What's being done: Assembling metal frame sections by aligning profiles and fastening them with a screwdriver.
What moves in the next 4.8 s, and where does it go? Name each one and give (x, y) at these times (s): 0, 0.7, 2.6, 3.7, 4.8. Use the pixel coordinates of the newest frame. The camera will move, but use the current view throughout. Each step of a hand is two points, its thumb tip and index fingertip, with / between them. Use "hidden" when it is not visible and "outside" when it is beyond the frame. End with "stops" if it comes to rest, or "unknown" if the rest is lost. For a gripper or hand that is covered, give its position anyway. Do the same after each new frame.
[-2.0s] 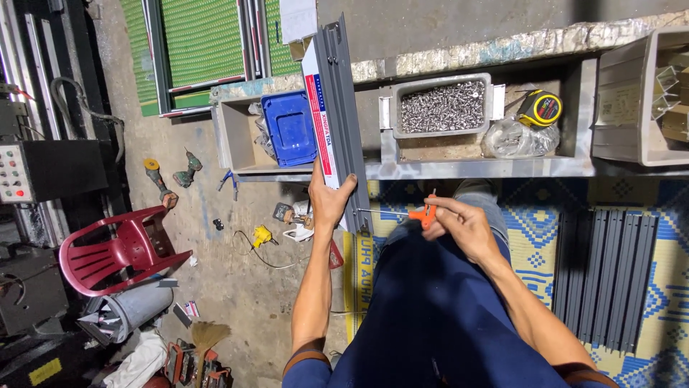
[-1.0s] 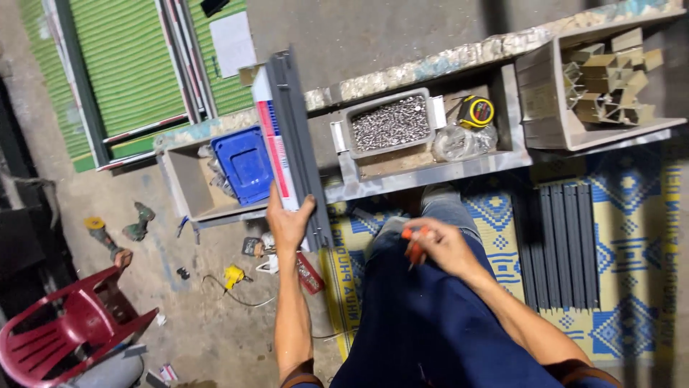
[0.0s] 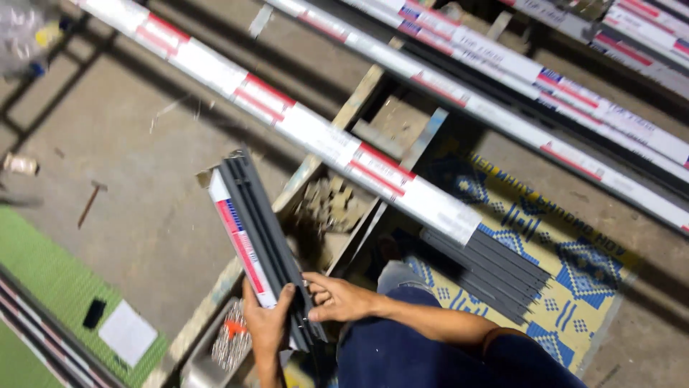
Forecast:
short grey aluminium profile assembly with white and red label: (262, 250) (432, 125) hidden hidden hidden
left hand: (290, 286)/(262, 268) (454, 173)/(416, 140) (262, 250)/(249, 247) (290, 303)/(284, 294) (375, 381)/(373, 384)
right hand: (312, 317)/(300, 275) (408, 214)/(439, 172) (542, 114)/(541, 109) (362, 372)/(356, 359) outside

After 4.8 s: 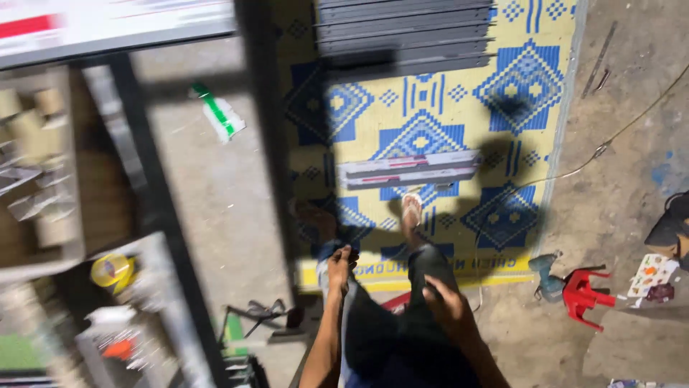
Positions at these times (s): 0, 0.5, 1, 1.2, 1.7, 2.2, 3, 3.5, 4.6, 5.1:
long grey mitred aluminium profile: (409, 178) (409, 178) (406, 187) (403, 201) (404, 187) (439, 162) (417, 230) (333, 312) (508, 256) (540, 234)
small grey aluminium profile offcut: hidden (387, 194) (400, 207) (392, 225) (389, 240) (386, 255) (351, 275) (416, 87) stops
left hand: (350, 246)/(353, 247) (378, 184)/(379, 192) (394, 201)/(398, 204) (387, 216)/(393, 220) (405, 238)/(399, 224) (392, 255)/(379, 246) (343, 269)/(347, 254) (310, 336)/(322, 308) (376, 210)/(376, 208) (420, 89)/(398, 89)
right hand: (427, 290)/(425, 278) (406, 210)/(405, 205) (444, 289)/(459, 275) (469, 266)/(483, 249) (446, 236)/(444, 197) (454, 220)/(469, 185) (437, 303)/(460, 261) (413, 354)/(413, 304) (496, 282)/(513, 254) unknown

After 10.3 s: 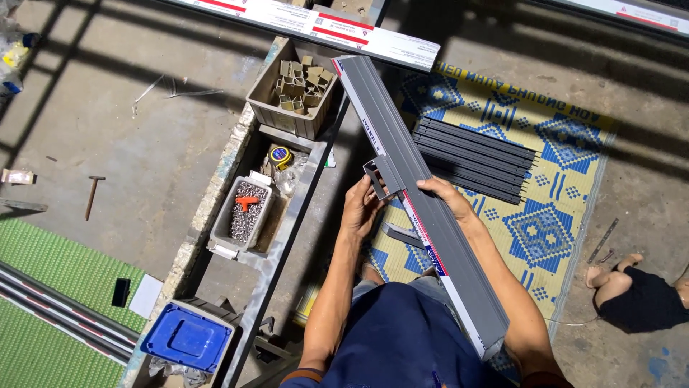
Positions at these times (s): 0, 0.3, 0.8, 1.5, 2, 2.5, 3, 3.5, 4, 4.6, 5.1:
long grey mitred aluminium profile: (420, 205) (422, 211) (421, 209) (418, 206) (415, 209) (421, 191) (467, 197) (527, 226) (547, 220) (558, 219) (541, 229)
small grey aluminium profile offcut: (382, 178) (380, 175) (378, 175) (371, 180) (366, 174) (377, 167) (382, 194) (443, 218) (501, 213) (513, 212) (507, 219)
left hand: (369, 172)/(381, 170) (366, 171)/(375, 171) (366, 172)/(373, 173) (362, 175)/(366, 166) (350, 174)/(358, 166) (370, 172)/(372, 164) (380, 200)/(379, 198) (443, 220)/(438, 212) (506, 206)/(494, 206) (523, 206)/(503, 196) (509, 212)/(495, 200)
right hand: (419, 187)/(413, 181) (417, 182)/(411, 183) (416, 182)/(412, 183) (405, 188)/(397, 172) (406, 185)/(399, 174) (411, 176)/(405, 157) (474, 223)/(478, 191) (534, 248)/(536, 224) (557, 252)/(559, 218) (566, 256)/(573, 219) (562, 263)/(557, 228)

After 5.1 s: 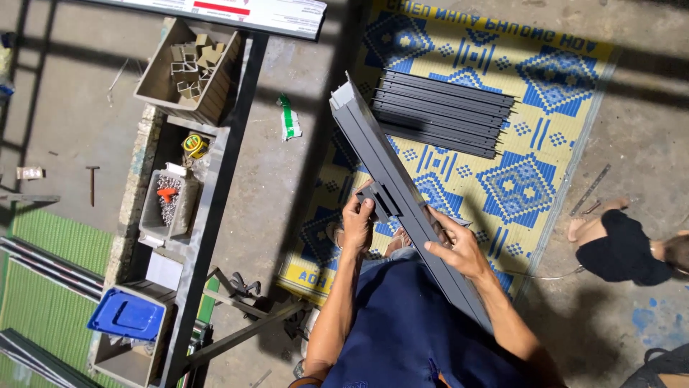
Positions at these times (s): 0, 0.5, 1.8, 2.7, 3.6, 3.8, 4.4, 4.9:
long grey mitred aluminium profile: (411, 210) (418, 220) (431, 249) (425, 247) (426, 241) stops
small grey aluminium profile offcut: (377, 202) (380, 204) (366, 194) (347, 182) (375, 213) (375, 214) (369, 216) (389, 231)
left hand: (373, 196)/(371, 181) (369, 200)/(370, 194) (362, 184)/(363, 196) (345, 192)/(317, 166) (383, 234)/(359, 200) (380, 235)/(355, 201) (377, 237)/(346, 196) (396, 255)/(373, 213)
right hand: (427, 245)/(430, 207) (428, 245)/(429, 212) (421, 233)/(416, 220) (414, 244)/(412, 217) (415, 233)/(413, 209) (412, 233)/(411, 206) (408, 237)/(409, 209) (412, 230)/(414, 204)

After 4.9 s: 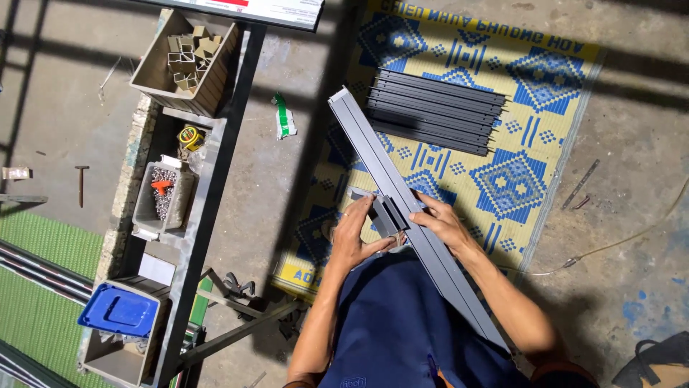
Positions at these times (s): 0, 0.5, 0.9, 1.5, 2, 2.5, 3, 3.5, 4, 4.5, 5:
long grey mitred aluminium profile: (420, 224) (422, 226) (419, 226) (417, 224) (407, 217) (380, 192) (379, 187) (385, 192) (392, 207) (400, 213) (401, 203)
small grey aluminium profile offcut: (386, 216) (387, 213) (385, 211) (387, 218) (384, 226) (406, 269) (412, 274) (401, 255) (332, 207) (341, 216) (344, 208)
left hand: (393, 239)/(371, 197) (368, 217)/(368, 204) (371, 214)/(372, 199) (372, 221)/(371, 203) (367, 236)/(370, 209) (398, 285)/(382, 222) (403, 288)/(397, 248) (395, 270)/(382, 248) (316, 219)/(319, 195) (326, 230)/(316, 174) (330, 221)/(328, 197)
right hand: (409, 215)/(410, 191) (418, 211)/(413, 198) (418, 211)/(414, 201) (411, 214)/(403, 199) (399, 229)/(396, 197) (433, 260)/(413, 219) (440, 266)/(424, 222) (441, 262)/(434, 214) (439, 264)/(430, 222) (445, 264)/(431, 223) (444, 256)/(438, 216)

